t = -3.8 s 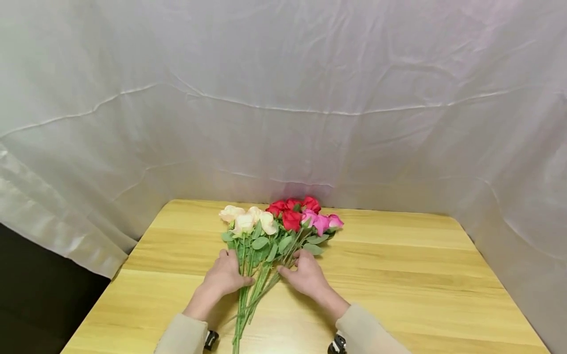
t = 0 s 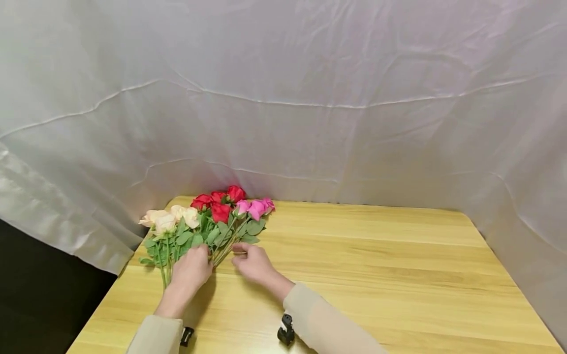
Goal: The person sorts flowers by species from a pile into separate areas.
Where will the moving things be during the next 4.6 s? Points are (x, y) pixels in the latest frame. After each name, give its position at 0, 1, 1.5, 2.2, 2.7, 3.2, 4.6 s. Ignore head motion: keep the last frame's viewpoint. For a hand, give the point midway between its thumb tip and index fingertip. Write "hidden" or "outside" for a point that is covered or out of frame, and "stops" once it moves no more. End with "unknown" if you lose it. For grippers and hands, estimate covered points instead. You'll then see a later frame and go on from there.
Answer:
pink rose with leaves: (229, 232) (234, 222) (238, 217) (239, 216) (243, 215) (257, 218) (372, 239)
left hand: (211, 259) (220, 250) (227, 242) (232, 244) (233, 241) (227, 238) (228, 251)
right hand: (234, 252) (234, 236) (234, 233) (235, 233) (239, 230) (258, 228) (379, 250)

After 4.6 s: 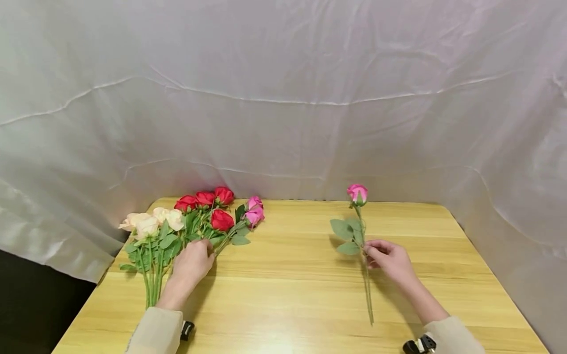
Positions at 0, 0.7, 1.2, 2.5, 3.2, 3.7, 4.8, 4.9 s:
pink rose with leaves: (358, 235) (413, 244) (436, 250) stops
leafless pink rose: (237, 231) (237, 231) (237, 231) (239, 228) (246, 223) (248, 216) (278, 216) (281, 216)
left hand: (214, 253) (216, 255) (217, 255) (219, 249) (224, 243) (233, 239) (275, 240) (279, 241)
right hand: (365, 245) (420, 252) (444, 255) (446, 239) (382, 218) (338, 219) (294, 226) (294, 226)

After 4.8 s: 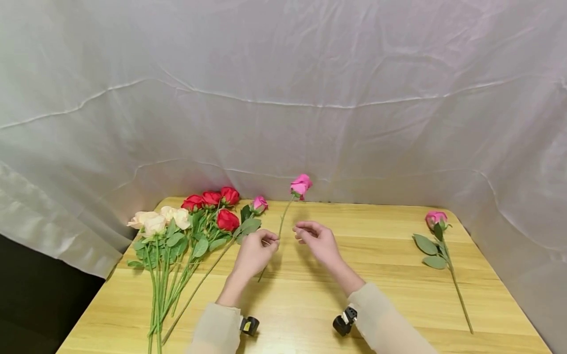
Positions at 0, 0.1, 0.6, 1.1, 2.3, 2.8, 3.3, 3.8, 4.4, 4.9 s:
leafless pink rose: (286, 213) (289, 213) (302, 213) (305, 215) (346, 216) (378, 221) (401, 228) (421, 235) (433, 247) (431, 249)
left hand: (280, 241) (283, 242) (295, 243) (301, 246) (251, 240) (231, 246) (223, 252) (220, 258) stops
right hand: (299, 227) (298, 227) (298, 228) (303, 229) (348, 230) (379, 235) (402, 240) (425, 249) (441, 256) (438, 258)

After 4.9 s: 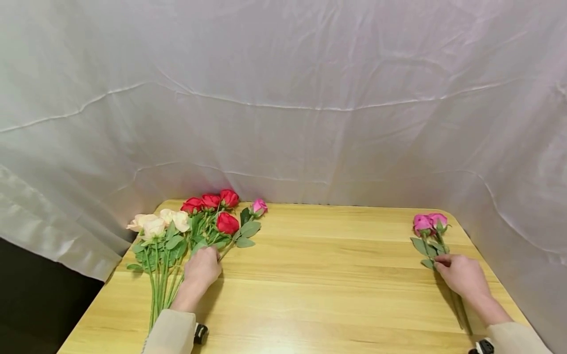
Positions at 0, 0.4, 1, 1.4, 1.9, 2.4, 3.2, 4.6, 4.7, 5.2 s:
leafless pink rose: (430, 252) (426, 253) (417, 254) stops
long-stemmed pink rose with leaves: (237, 237) (237, 237) (240, 232) (243, 226) (252, 225) (259, 222) (279, 217) (299, 217) (299, 217) (324, 216)
left hand: (219, 262) (219, 262) (222, 259) (231, 253) (243, 254) (252, 253) (271, 248) (293, 250) (292, 248) (263, 244)
right hand: (437, 261) (437, 259) (413, 242) (386, 232) (345, 229) (315, 232) (296, 234) (296, 236) (299, 235) (325, 236)

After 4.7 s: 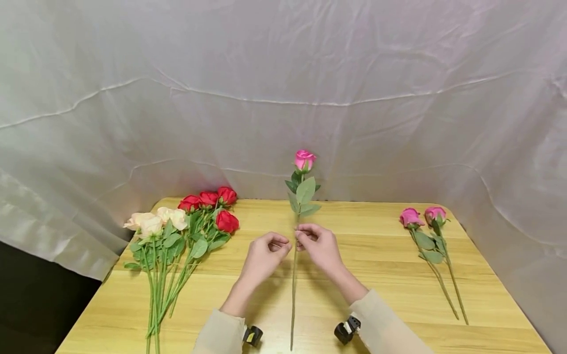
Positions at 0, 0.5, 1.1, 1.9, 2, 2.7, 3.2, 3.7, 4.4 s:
long-stemmed pink rose with leaves: (299, 211) (324, 210) (364, 216) (405, 232) (409, 234) (413, 245) (410, 247) (404, 237) (404, 237)
cream rose with leaves: hidden hidden hidden (154, 239) (154, 239) (154, 239) (156, 243) (160, 237) (165, 218)
left hand: (291, 244) (262, 240) (221, 240) (171, 249) (167, 250) (165, 257) (165, 265) (160, 258) (163, 236)
right hand: (298, 231) (324, 231) (368, 237) (410, 251) (413, 252) (421, 258) (421, 259) (418, 252) (384, 236)

